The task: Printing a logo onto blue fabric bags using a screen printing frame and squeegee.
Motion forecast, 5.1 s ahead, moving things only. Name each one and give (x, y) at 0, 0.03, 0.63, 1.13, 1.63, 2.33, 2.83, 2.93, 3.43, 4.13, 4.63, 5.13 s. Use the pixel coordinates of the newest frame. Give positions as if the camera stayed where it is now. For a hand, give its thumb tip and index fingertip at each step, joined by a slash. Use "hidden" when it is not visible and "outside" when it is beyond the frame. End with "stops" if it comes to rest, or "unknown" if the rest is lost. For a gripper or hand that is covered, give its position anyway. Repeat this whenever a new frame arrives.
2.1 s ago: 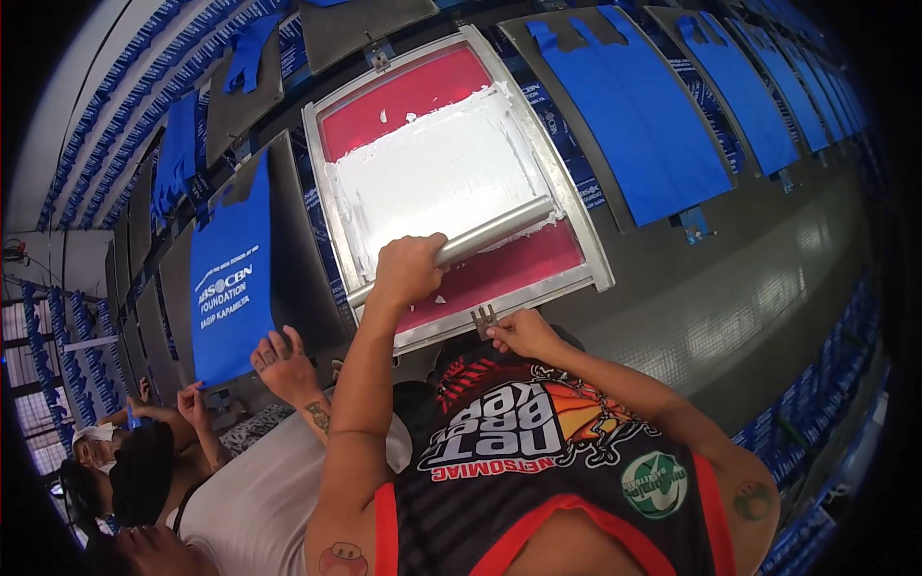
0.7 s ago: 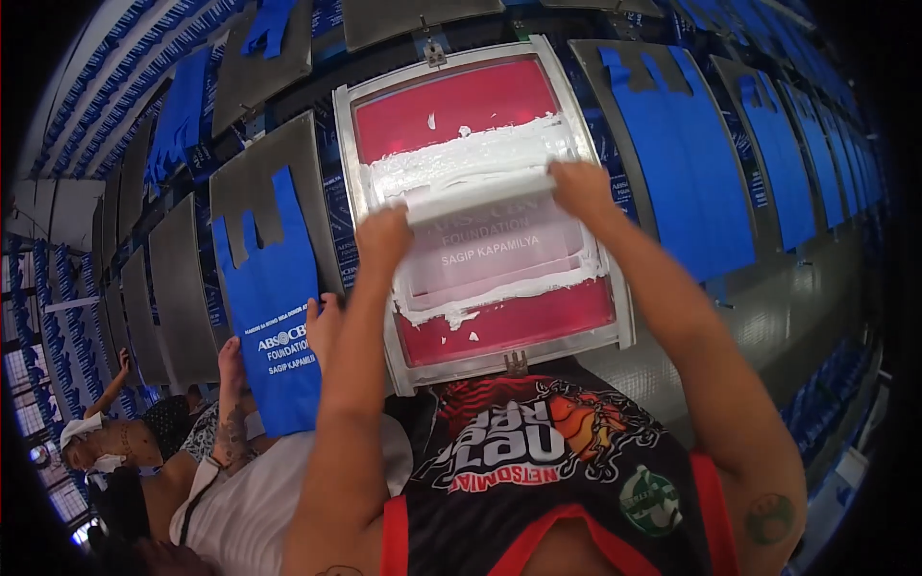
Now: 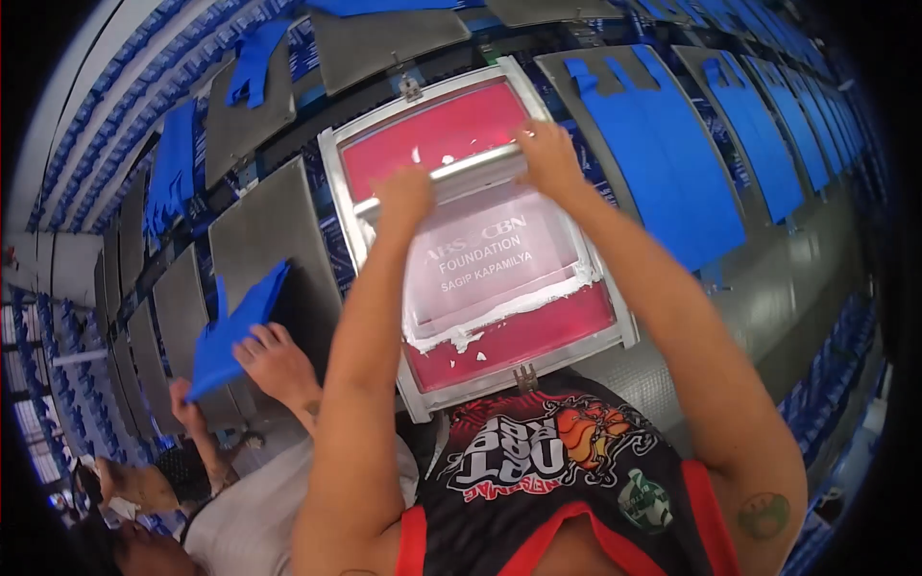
metal screen printing frame with red mesh: (473, 233) (473, 233) (487, 248) (479, 230) (484, 233) (487, 233) (515, 230) (509, 233) (497, 225) (487, 224) stops
aluminum squeegee: (464, 176) (465, 177) (450, 154) (507, 328) (478, 246) (373, 259) (398, 244) (392, 247) (384, 239) (503, 291) (512, 340) (512, 319)
left hand: (419, 200)/(413, 185) (439, 199)/(432, 182) (443, 170)/(433, 147) (482, 332)/(491, 312) (457, 250)/(461, 231) (358, 266)/(357, 256) (380, 247)/(382, 238) (375, 249)/(377, 239) (380, 245)/(376, 231) (476, 307)/(487, 278) (442, 354)/(441, 347) (435, 329)/(433, 322)
right hand: (536, 181)/(531, 151) (531, 195)/(531, 166) (527, 397)/(521, 403) (520, 383)/(518, 386) (517, 390)/(525, 388) (611, 269)/(604, 281) (638, 294)/(633, 305) (636, 290)/(632, 301) (632, 299)/(644, 286) (530, 397)/(536, 397) (594, 296)/(593, 294) (595, 280)/(591, 277)

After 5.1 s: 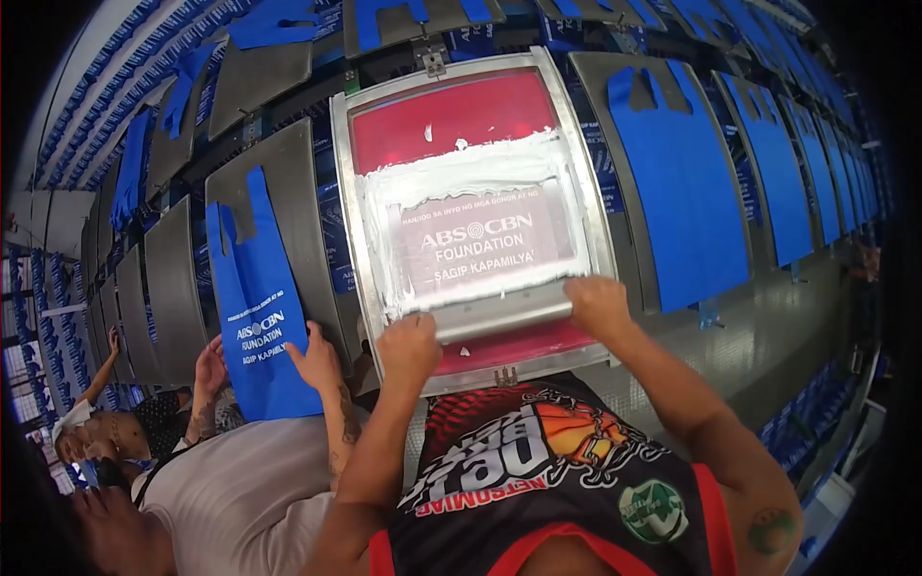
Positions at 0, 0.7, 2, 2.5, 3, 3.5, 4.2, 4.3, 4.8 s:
metal screen printing frame with red mesh: (473, 219) (473, 219) (477, 211) (464, 215) (472, 219) (523, 201) (579, 194) (579, 193) (576, 179)
aluminum squeegee: (496, 312) (460, 166) (495, 311) (451, 206) (366, 232) (395, 210) (466, 194) (462, 200) (638, 202)
left hand: (424, 318)/(422, 311) (397, 194)/(388, 183) (469, 317)/(482, 300) (448, 218)/(453, 206) (360, 230)/(357, 228) (383, 222)/(380, 209) (450, 198)/(439, 189) (458, 199)/(445, 186) (616, 233)/(609, 203)
right hand: (576, 282)/(572, 278) (542, 161)/(540, 153) (504, 382)/(502, 386) (504, 389)/(505, 393) (628, 278)/(626, 280) (661, 290)/(646, 295) (715, 271)/(702, 279) (720, 276)/(716, 276) (612, 348)/(605, 352)

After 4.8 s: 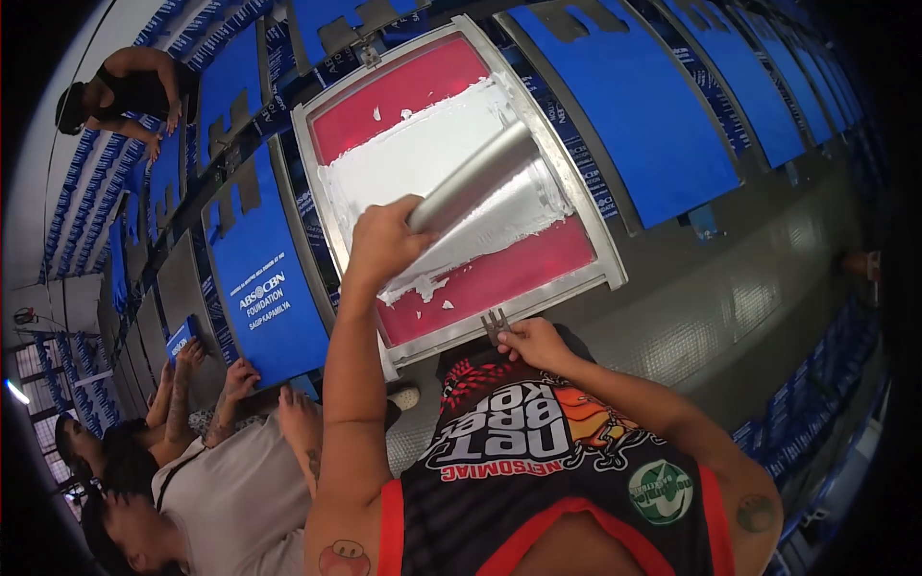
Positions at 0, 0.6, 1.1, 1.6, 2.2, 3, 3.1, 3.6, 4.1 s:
aluminum squeegee: (449, 202) (465, 257) (466, 272) (462, 247) (410, 160) (406, 124) (400, 115) (432, 218) (410, 163)
left hand: (431, 235)/(422, 212) (449, 276)/(445, 256) (390, 295)/(389, 285) (386, 276)/(383, 260) (356, 207)/(349, 197) (397, 137)/(387, 119) (392, 131)/(381, 113) (418, 227)/(421, 206) (401, 177)/(400, 159)
right hand: (498, 337)/(500, 342) (505, 354)/(520, 345) (539, 221)/(540, 222) (536, 199)/(533, 197) (493, 126)/(489, 124) (494, 350)/(494, 356) (493, 355)/(486, 358) (494, 341)/(495, 350) (495, 346)/(495, 352)

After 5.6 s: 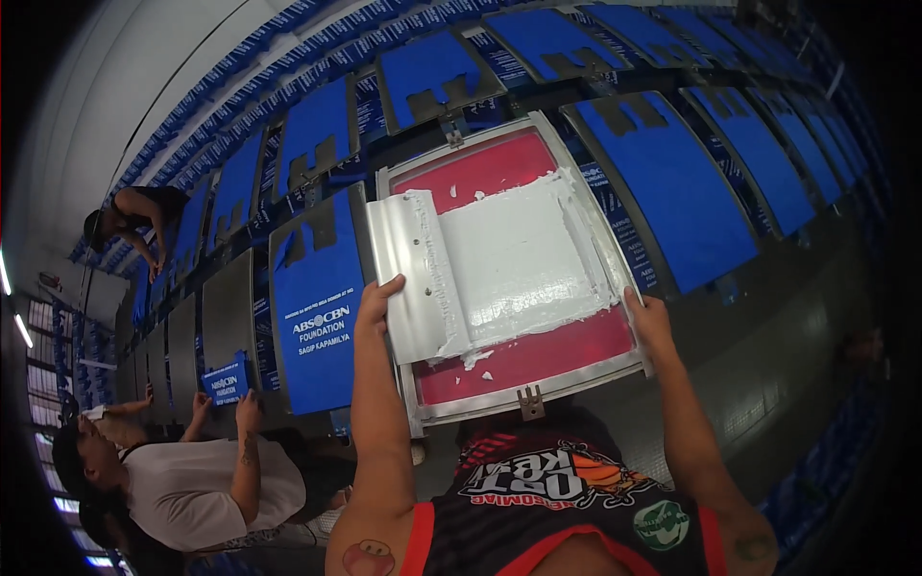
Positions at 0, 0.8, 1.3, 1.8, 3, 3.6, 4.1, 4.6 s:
aluminum squeegee: (415, 276) (413, 267) (431, 263) (425, 261) (525, 311) (483, 230) (488, 241) (484, 205)
left hand: (403, 274)/(407, 274) (408, 269)/(407, 263) (426, 265)/(421, 259) (424, 268)/(420, 264) (497, 326)/(497, 308) (436, 266)/(422, 255) (433, 275)/(423, 262) (431, 231)/(421, 219)
right hand: (628, 288)/(627, 302) (574, 382)/(577, 384) (539, 401)/(542, 408) (623, 517)/(598, 511) (582, 302)/(573, 263) (562, 222)/(557, 216) (565, 229)/(560, 223) (549, 192)/(542, 179)

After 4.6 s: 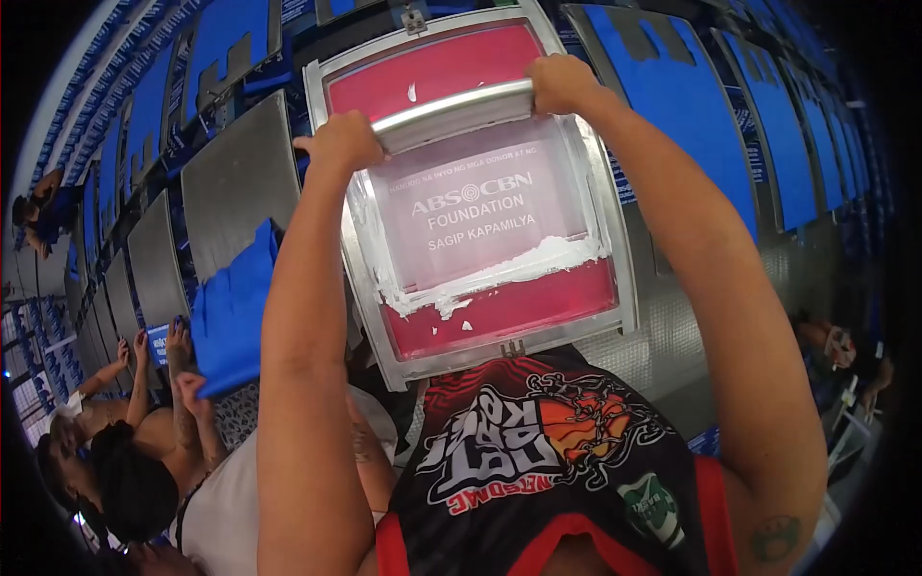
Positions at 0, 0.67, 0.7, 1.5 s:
aluminum squeegee: (454, 118) (447, 112) (450, 108) (459, 173)
left hand: (381, 154)/(366, 137) (432, 122)/(422, 97) (429, 121)/(419, 96) (447, 189)/(441, 161)
right hand: (543, 107)/(535, 87) (510, 370)/(512, 371) (511, 374)/(510, 376) (507, 362)/(505, 362)

